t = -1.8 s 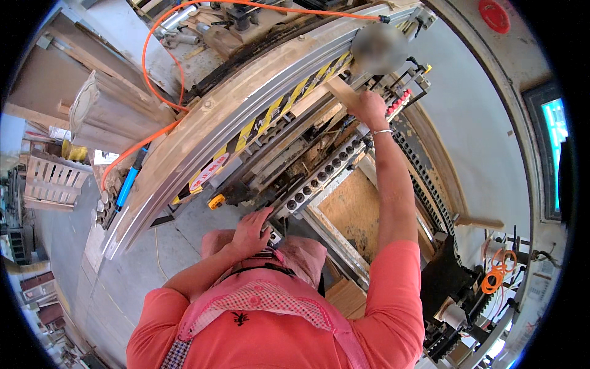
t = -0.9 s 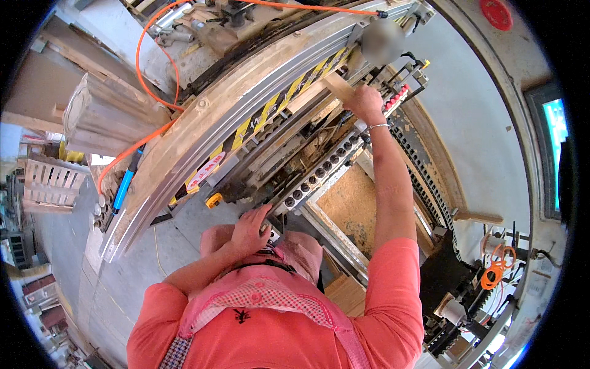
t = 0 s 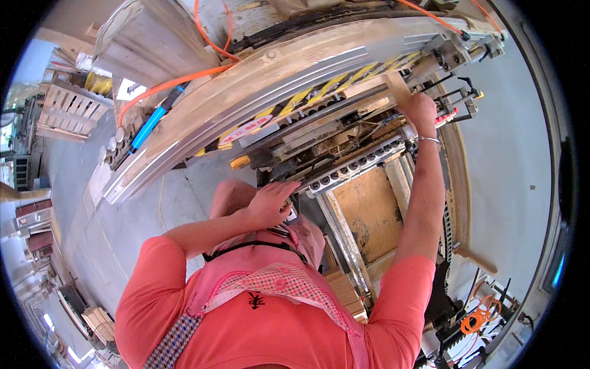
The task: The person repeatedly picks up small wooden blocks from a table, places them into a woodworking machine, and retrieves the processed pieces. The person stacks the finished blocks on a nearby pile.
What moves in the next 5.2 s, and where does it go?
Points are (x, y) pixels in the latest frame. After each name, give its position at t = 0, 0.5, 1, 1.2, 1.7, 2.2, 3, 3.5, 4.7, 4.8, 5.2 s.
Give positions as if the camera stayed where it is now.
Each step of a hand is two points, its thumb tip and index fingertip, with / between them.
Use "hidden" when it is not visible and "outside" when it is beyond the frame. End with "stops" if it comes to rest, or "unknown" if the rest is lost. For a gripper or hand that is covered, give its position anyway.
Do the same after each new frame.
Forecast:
small wooden block: (399, 90) (403, 99) stops
small wooden block: hidden hidden hidden hidden hidden hidden (299, 353) (373, 323) (405, 113) (382, 129) (410, 99)
left hand: (291, 205)/(297, 184) (290, 205)/(303, 189) (301, 210)/(311, 194) (299, 207)/(312, 193) (301, 200)/(304, 191) (287, 185)/(305, 182) (285, 190)/(301, 187) (286, 201)/(301, 197) (318, 177)/(324, 156) (335, 164)/(340, 146) (333, 163)/(339, 148)
right hand: (400, 107)/(411, 104) (406, 114)/(420, 109) (325, 275)/(332, 274) (300, 287)/(304, 286) (278, 304)/(284, 304) (278, 337)/(282, 341) (298, 354)/(299, 359) (356, 329)/(367, 332) (405, 137)/(415, 133) (388, 154)/(401, 148) (409, 116)/(418, 114)

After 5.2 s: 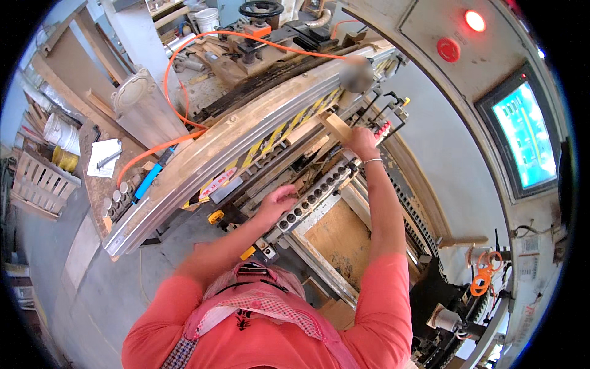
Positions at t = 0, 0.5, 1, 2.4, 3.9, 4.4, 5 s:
small wooden block: (336, 131) (329, 158) (263, 218) (258, 225) (265, 227) stops
small wooden block: (342, 128) (322, 165) (341, 132) (330, 125) stops
left hand: (292, 200)/(294, 187) (302, 204)/(303, 187) (270, 225)/(272, 216) (265, 231)/(268, 222) (270, 232)/(271, 229) (270, 236)/(272, 230) (272, 236)/(272, 233)
right hand: (345, 142)/(353, 137) (339, 185)/(344, 175) (344, 150)/(352, 142) (335, 140)/(346, 136) (333, 139)/(341, 133) stops

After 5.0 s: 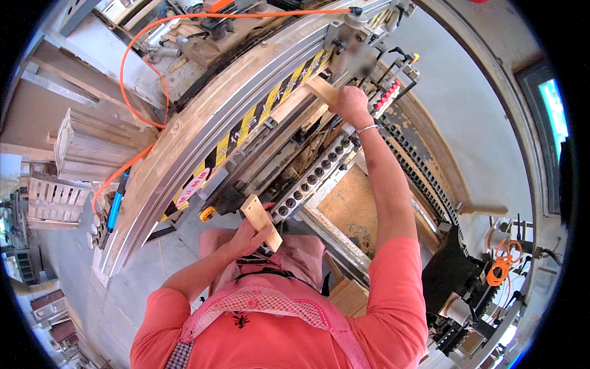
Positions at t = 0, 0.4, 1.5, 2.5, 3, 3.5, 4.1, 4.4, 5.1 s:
small wooden block: (262, 222) (261, 224) (260, 224) (259, 225) (259, 225) (260, 224) (260, 223) (212, 235) (132, 275)
small wooden block: (325, 92) (326, 94) (328, 94) (327, 93) (330, 88) (330, 89) (331, 88) (330, 88) (344, 88)
left hand: (269, 228)/(270, 223) (270, 228)/(271, 219) (273, 226)/(274, 215) (272, 226)/(272, 215) (271, 226)/(271, 216) (270, 227)/(271, 221) (271, 227)/(271, 221) (234, 227)/(241, 218) (148, 265)/(146, 262)
right hand: (331, 109)/(344, 101) (331, 108)/(344, 100) (333, 109)/(346, 100) (331, 109)/(345, 102) (337, 107)/(348, 99) (337, 105)/(350, 97) (337, 103)/(349, 97) (339, 99)/(356, 96) (350, 96)/(362, 87)

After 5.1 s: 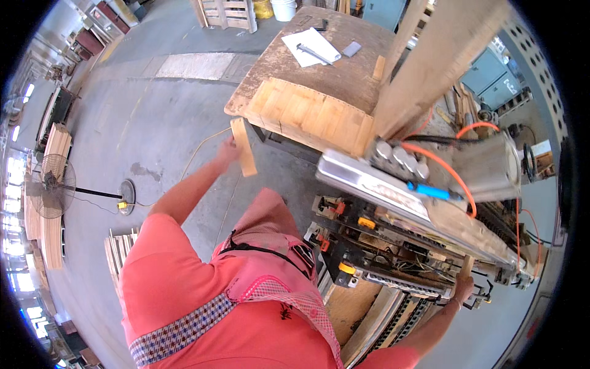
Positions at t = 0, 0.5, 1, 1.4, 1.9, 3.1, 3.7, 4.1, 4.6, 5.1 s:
small wooden block: (243, 147) (246, 94) (256, 100) (251, 104) (251, 104) hidden hidden hidden hidden hidden
small wooden block: (466, 268) (466, 270) (465, 271) (464, 272) (464, 272) (464, 272) (464, 272) (461, 262) (423, 291) (386, 280)
small wooden block: hidden hidden hidden hidden (215, 365) outside (463, 274) (462, 263) (421, 290) (460, 272)
left hand: (240, 146)/(240, 141) (252, 104)/(252, 103) (255, 102)/(257, 102) (243, 99)/(246, 99) (274, 168)/(276, 169) (317, 233)/(322, 237) (353, 266)/(357, 269) (371, 273)/(375, 274) (391, 296)/(406, 284) (380, 285)/(389, 278)
right hand: (458, 271)/(464, 275) (380, 325)/(387, 326) (311, 326)/(315, 330) (266, 327)/(268, 331) (212, 361)/(211, 364) outside (450, 290)/(455, 293) (452, 274)/(458, 277) (411, 310)/(422, 304) (444, 286)/(452, 289)

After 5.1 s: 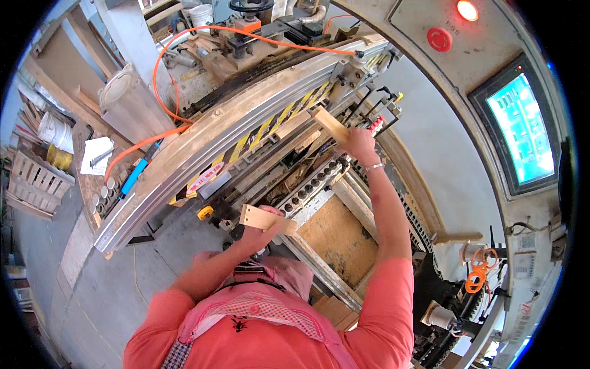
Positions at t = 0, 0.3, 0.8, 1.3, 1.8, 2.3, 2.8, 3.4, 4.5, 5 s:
small wooden block: (268, 220) (265, 224) (264, 222) (265, 221) (263, 221) (263, 215) (253, 226) (129, 256) (119, 229) (100, 230)
small wooden block: (333, 125) (328, 119) (329, 118) (327, 117) (324, 115) (324, 114) (320, 116) (322, 124) hidden (329, 126)
left hand: (278, 225)/(275, 214) (275, 230)/(274, 218) (273, 228)/(271, 217) (272, 227)/(270, 216) (272, 227)/(269, 216) (271, 221)/(271, 210) (262, 231)/(263, 228) (131, 259)/(126, 253) (121, 232)/(121, 234) (113, 227)/(115, 223)
right hand: (338, 149)/(348, 141) (332, 137)/(342, 128) (331, 134)/(342, 131) (326, 131)/(340, 127) (322, 128)/(337, 126) (323, 127)/(336, 125) (325, 125)/(340, 122) (336, 130)/(348, 118) (331, 263)/(339, 263) (328, 268)/(335, 267)

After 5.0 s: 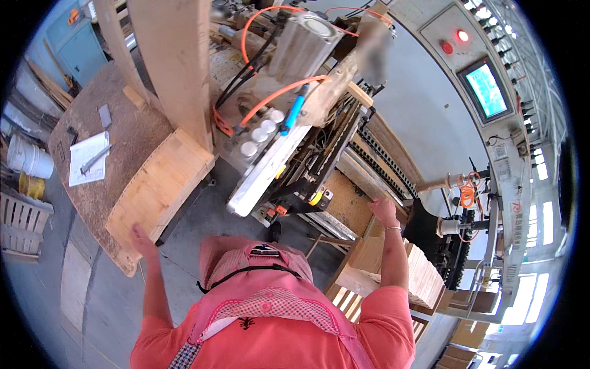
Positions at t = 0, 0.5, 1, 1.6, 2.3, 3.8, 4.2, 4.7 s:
small wooden block: (360, 94) (360, 94) (350, 86) (347, 87) (347, 87) (345, 86) (344, 87) (373, 98)
left hand: (140, 227)/(139, 223) (316, 174)/(317, 168) (322, 172)/(324, 164) (322, 174)/(322, 165) (322, 176)/(321, 165) (324, 180)/(321, 165) (324, 178)/(321, 163) (316, 169)/(322, 157)
right hand: (371, 205)/(375, 203) (369, 122)/(373, 119) (348, 100)/(352, 94) (347, 103)/(351, 98) (347, 103)/(350, 97) (346, 98)/(347, 95) (342, 99)/(345, 95) (367, 170)/(373, 165)

